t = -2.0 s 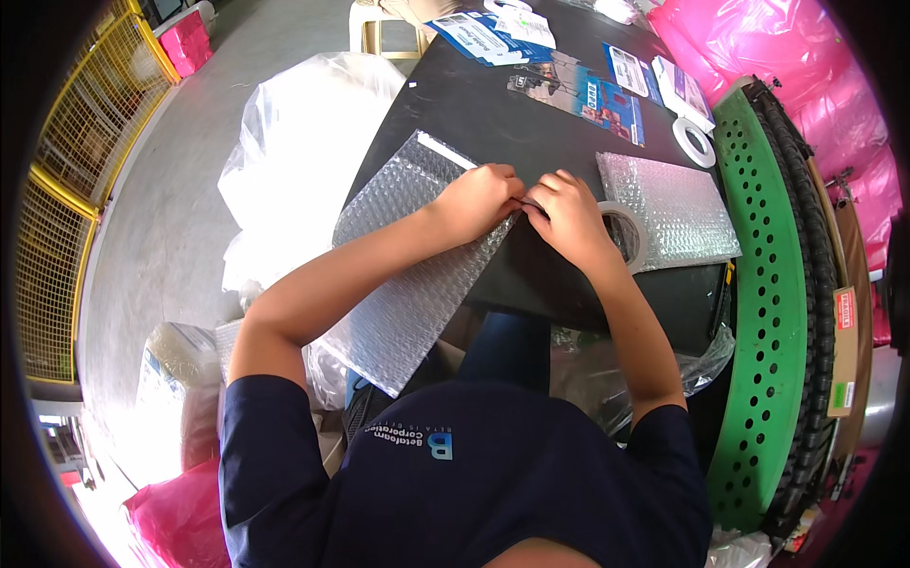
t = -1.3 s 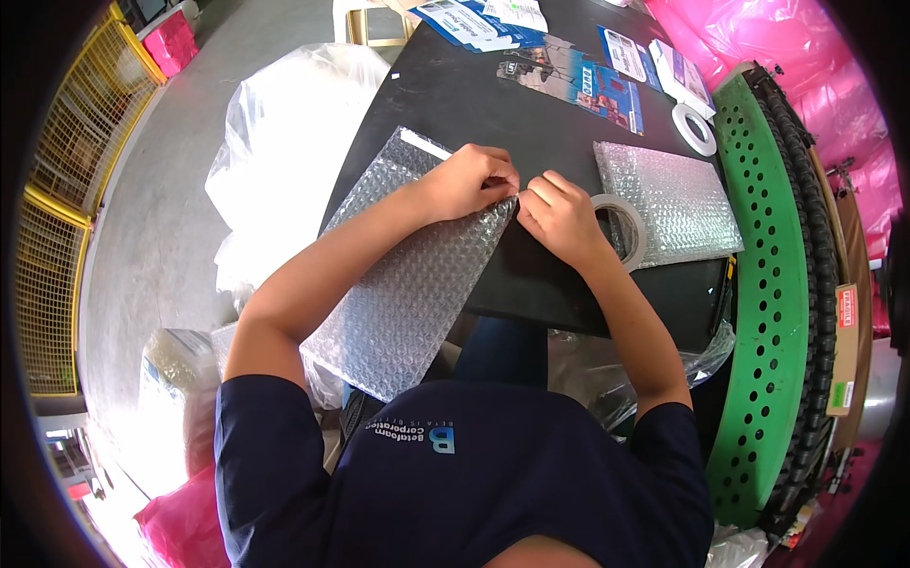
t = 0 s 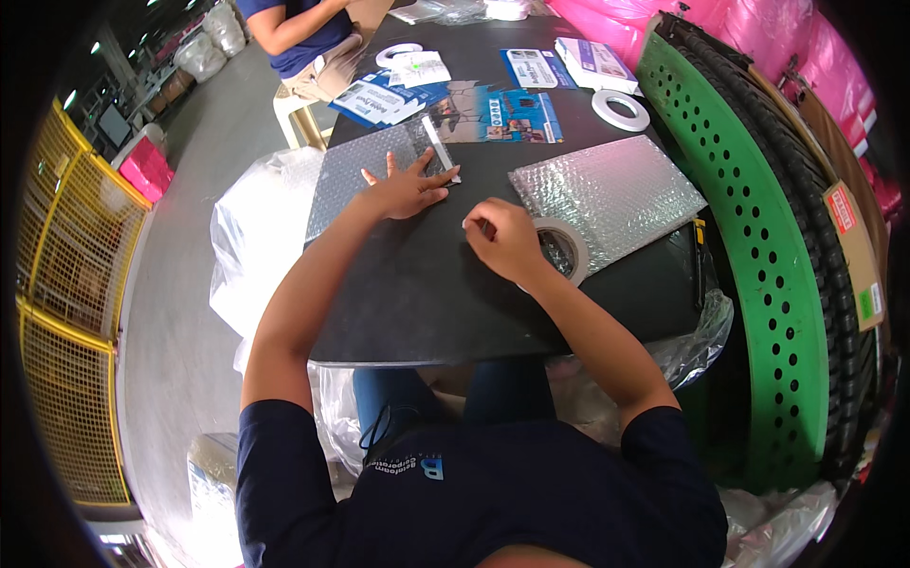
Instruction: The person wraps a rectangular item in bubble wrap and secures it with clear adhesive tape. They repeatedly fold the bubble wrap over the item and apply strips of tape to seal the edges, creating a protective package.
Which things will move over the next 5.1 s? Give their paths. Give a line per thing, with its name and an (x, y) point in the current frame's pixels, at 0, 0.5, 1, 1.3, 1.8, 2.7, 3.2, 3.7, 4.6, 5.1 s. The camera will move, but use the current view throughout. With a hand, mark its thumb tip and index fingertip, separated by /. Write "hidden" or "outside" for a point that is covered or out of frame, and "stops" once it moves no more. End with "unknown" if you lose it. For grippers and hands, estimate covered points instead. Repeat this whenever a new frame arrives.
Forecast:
white tape roll: (555, 253) (555, 253) (555, 253) (555, 253) (555, 253) (589, 365) hidden hidden hidden hidden
bubble wrap pouch: (609, 202) (613, 195) (370, 142) (362, 304) (406, 276) stops
left hand: (448, 195)/(449, 180) (587, 191)/(553, 154) (349, 238)/(342, 226) (360, 351)/(379, 349) (507, 230)/(491, 212) (511, 202)/(511, 199) (471, 191)/(470, 187) (475, 198)/(472, 193) stops
right hand: (467, 227)/(472, 228) (452, 232)/(457, 221) (455, 246)/(449, 229) (465, 232)/(452, 225) (510, 201)/(479, 180) (579, 371)/(587, 340) (530, 405)/(534, 366) (529, 394)/(537, 360) (535, 393)/(546, 358) (536, 391)/(548, 359)

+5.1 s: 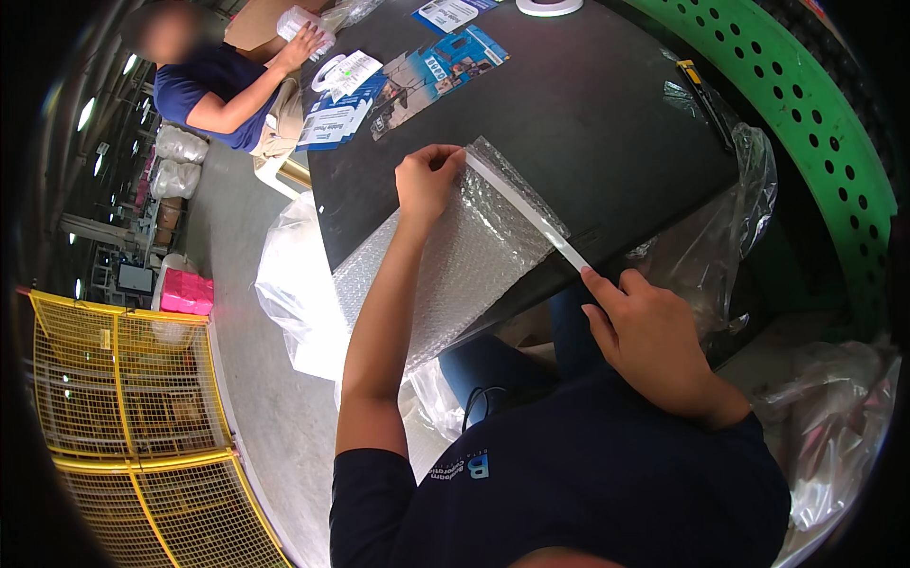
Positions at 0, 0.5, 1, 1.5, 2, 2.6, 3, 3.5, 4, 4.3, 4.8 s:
white tape roll: hidden hidden hidden (602, 154) (602, 154) (602, 154) (602, 154) (602, 154) (602, 154) (602, 154) (620, 218)
bubble wrap pouch: (449, 253) (449, 253) (435, 263) (434, 295) (432, 296) (420, 291) (414, 277) (229, 167) (359, 172) stops
left hand: (459, 155)/(455, 153) (461, 149)/(424, 138) (524, 273)/(523, 226) (480, 196)/(477, 179) (483, 183)/(479, 179) (486, 212)/(486, 193) (481, 270)/(458, 215) (248, 176)/(238, 130) (504, 144)/(494, 123) (507, 143)/(502, 135) (445, 181)/(461, 150)
right hand: (594, 314)/(593, 275) (595, 305)/(596, 267) (598, 299)/(594, 270) (504, 175)/(496, 160) (495, 183)/(504, 178) (506, 132)/(507, 131) (505, 118)/(508, 124) (505, 127)/(508, 132) (496, 129)/(491, 102) (551, 104)/(529, 70) (635, 200)/(612, 167)

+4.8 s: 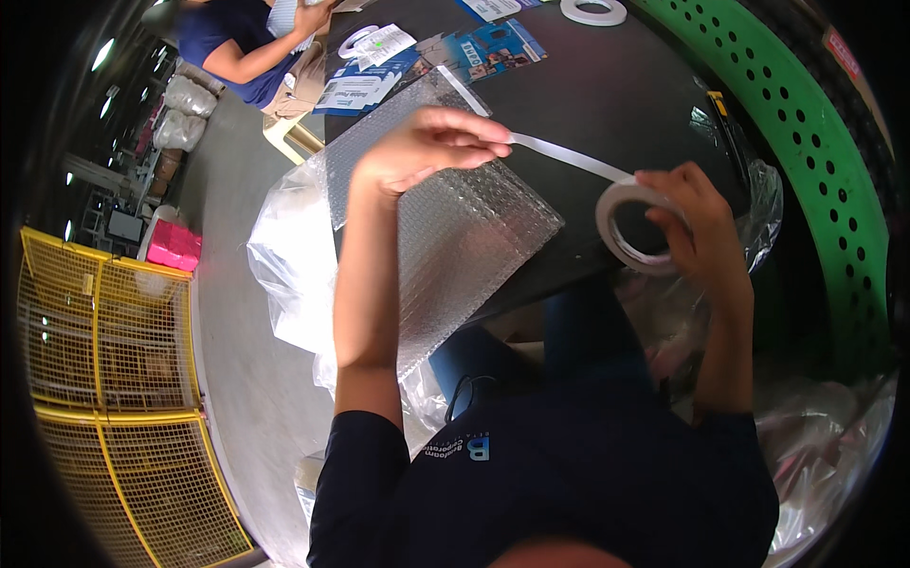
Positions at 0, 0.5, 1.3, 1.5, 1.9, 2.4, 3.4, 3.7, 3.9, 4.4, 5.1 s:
white tape roll: (643, 226) hidden hidden hidden hidden hidden hidden (644, 301) (654, 177) (680, 167) (680, 167)
bubble wrap pouch: (458, 256) (458, 256) (458, 256) (458, 256) (458, 256) (458, 256) (446, 252) (446, 255) (439, 258) (439, 259) (436, 251)
left hand: (482, 158)/(501, 132) (445, 148)/(456, 138) (451, 142)/(435, 123) (454, 144)/(440, 124) (456, 144)/(443, 124) (456, 145)/(443, 126) (558, 240)/(543, 217) (557, 234)/(542, 219) (534, 185)/(520, 179) (531, 185)/(529, 176) (535, 192)/(529, 180)
right hand: (659, 211)/(645, 176) (606, 306)/(596, 276) (610, 286)/(599, 258) (608, 285)/(598, 259) (610, 287)/(599, 260) (612, 288)/(600, 262) (621, 283)/(614, 264) (631, 285)/(622, 266) (627, 167)/(613, 158) (546, 189)/(547, 184) (551, 177)/(556, 172)

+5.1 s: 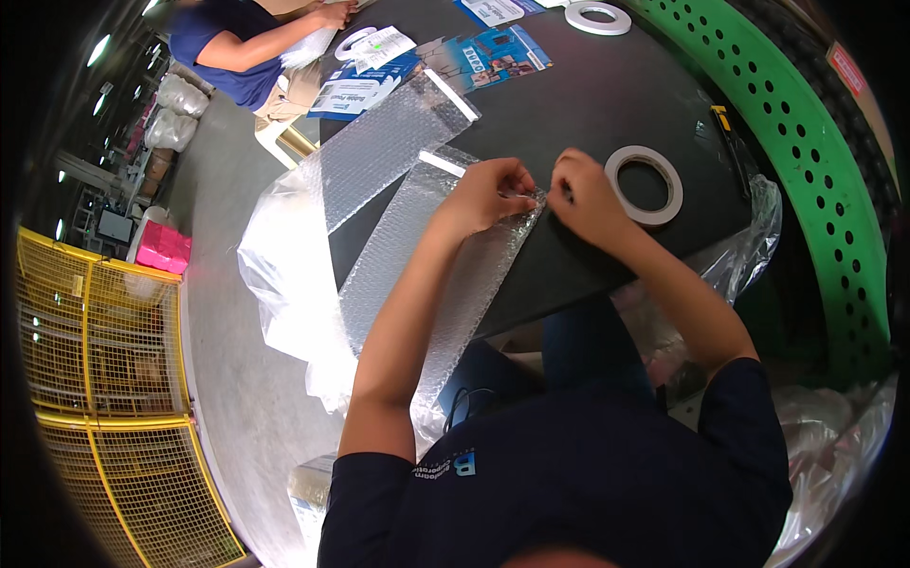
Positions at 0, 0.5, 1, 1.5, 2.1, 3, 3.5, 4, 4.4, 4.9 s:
bubble wrap pouch: (434, 270) (437, 258) (305, 201) (404, 139) stops
left hand: (533, 207)/(527, 193) (500, 294)/(471, 238) (291, 228)/(290, 203) (454, 160)/(443, 145) (609, 161)/(603, 133) (582, 152)/(553, 132) stops
right hand: (549, 192)/(554, 186) (616, 128)/(583, 113) (621, 112)/(581, 113) (630, 111)/(586, 111) (629, 113)/(585, 112) (598, 172)/(594, 153) (595, 166)/(599, 158) (600, 159)/(601, 157) (595, 163)/(596, 158) (601, 155)/(599, 154)

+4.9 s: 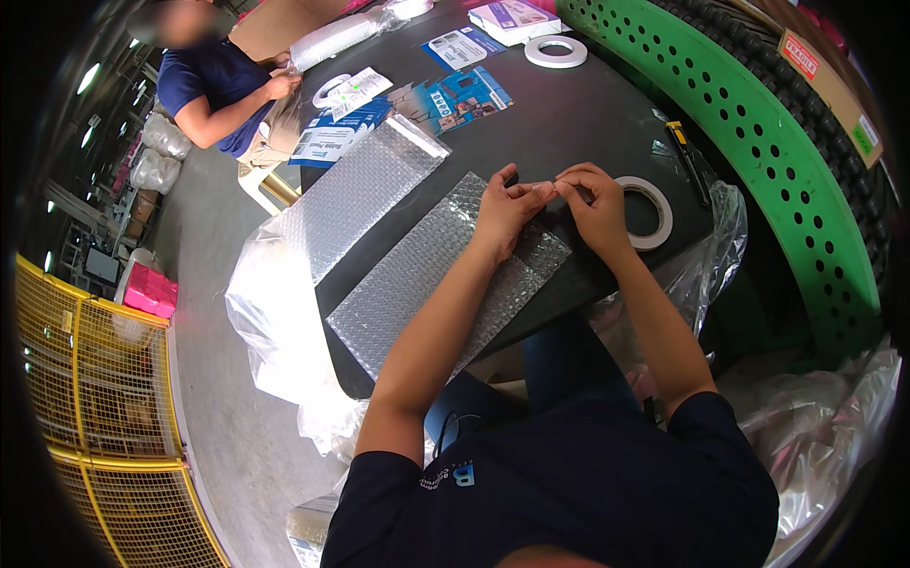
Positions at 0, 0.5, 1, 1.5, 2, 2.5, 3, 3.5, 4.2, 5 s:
white tape roll: (637, 213) (637, 213) (637, 213) (637, 213) (637, 213) (669, 212) (673, 313) (681, 306) (639, 317) (630, 316)
left hand: (548, 185)/(512, 170) (542, 179)/(515, 169) (549, 188)/(514, 140) (552, 190)/(533, 154) (542, 181)/(540, 171) (527, 177)/(536, 168) (434, 242)/(465, 228) (442, 227)/(457, 225) (459, 182)/(461, 164) (462, 178)/(458, 152)
right hand: (562, 185)/(560, 184) (567, 183)/(566, 176) (562, 195)/(565, 189) (632, 172)/(628, 167) (790, 246)/(800, 238) (675, 197)/(680, 182) (680, 314)/(673, 293) (679, 316)/(670, 297) (629, 323)/(618, 303) (621, 319)/(613, 301)

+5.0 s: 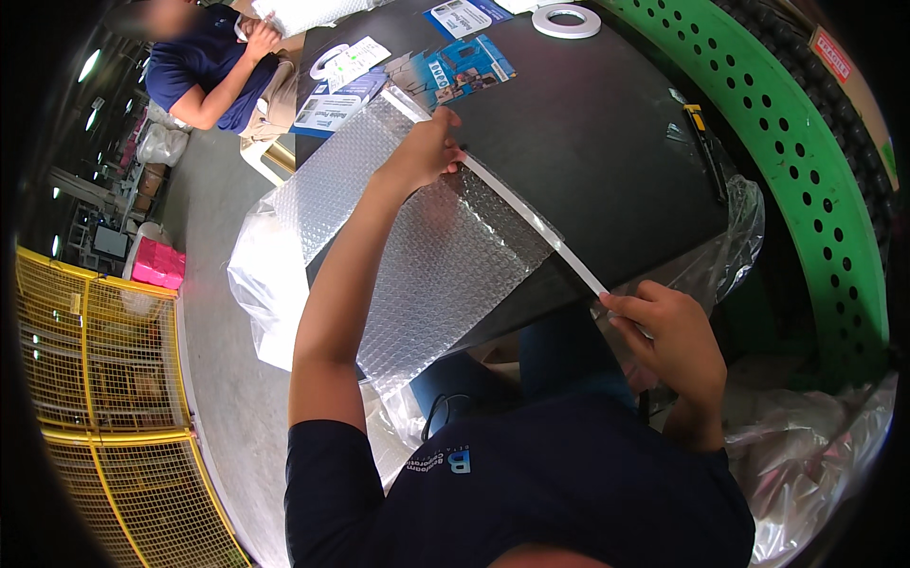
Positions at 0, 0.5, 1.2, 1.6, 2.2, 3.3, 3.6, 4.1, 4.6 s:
white tape roll: (623, 324) (621, 320) (620, 325) (647, 271) (636, 185) stops
bubble wrap pouch: (444, 270) (444, 270) (444, 270) (423, 281) (422, 290) (367, 275) (324, 141) (342, 176) (342, 176)
left hand: (458, 153)/(455, 126) (454, 149)/(457, 124) (549, 236)/(468, 165) (528, 211)/(455, 153) (524, 202)/(507, 189) (389, 345)/(387, 275) (361, 153)/(358, 101) (336, 360)/(337, 357) (346, 299)/(336, 298)
right hand: (616, 320)/(609, 300) (616, 319)/(608, 300) (614, 325)/(609, 305) (631, 248)/(613, 234) (542, 209)/(541, 202) (547, 180)/(537, 172) (549, 175)/(541, 168) (566, 168)/(559, 160) (581, 162)/(579, 158)

